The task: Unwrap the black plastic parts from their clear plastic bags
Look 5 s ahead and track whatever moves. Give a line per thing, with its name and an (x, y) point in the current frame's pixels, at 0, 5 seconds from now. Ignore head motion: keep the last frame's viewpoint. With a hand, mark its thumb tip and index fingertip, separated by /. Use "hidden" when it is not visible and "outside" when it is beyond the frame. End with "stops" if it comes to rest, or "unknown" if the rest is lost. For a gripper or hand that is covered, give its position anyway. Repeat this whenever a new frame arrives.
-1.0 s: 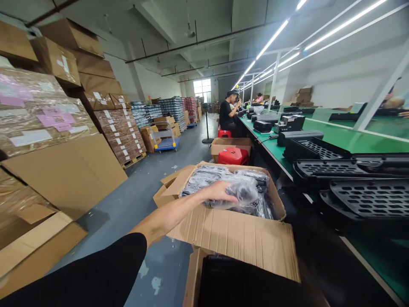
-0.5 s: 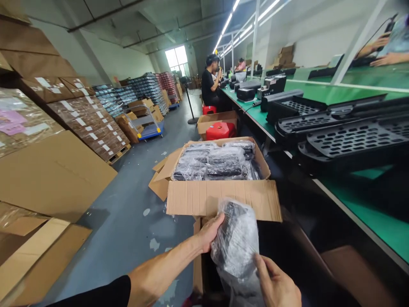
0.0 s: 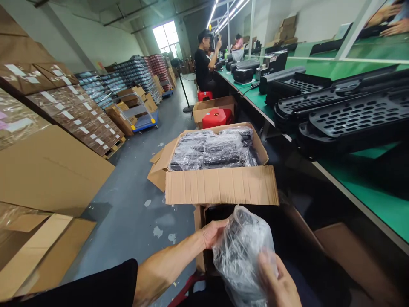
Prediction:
clear plastic bag: (244, 258) outside
left hand: (227, 221)/(234, 227) (263, 237)/(266, 245)

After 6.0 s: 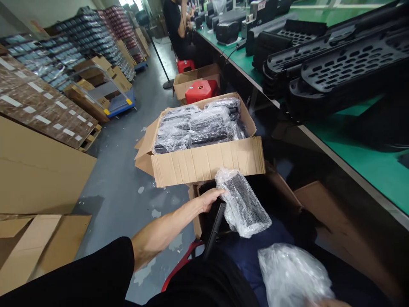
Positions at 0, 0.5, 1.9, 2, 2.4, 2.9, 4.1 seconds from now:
clear plastic bag: hidden hidden hidden (271, 238) (255, 233) (263, 235) (240, 226)
black perforated plastic part: (215, 229) (215, 222) (213, 228) (207, 225) (198, 213) (200, 200) (193, 205)
black plastic part in bubble wrap: (243, 203) (252, 210) (243, 212) (240, 211) (236, 212) (234, 206) hidden
left hand: (230, 195)/(228, 198) (241, 200)/(238, 202) (236, 225)/(228, 223) (229, 216)/(227, 217) (221, 196)/(220, 191) (226, 196)/(223, 198) (219, 202)/(217, 195)

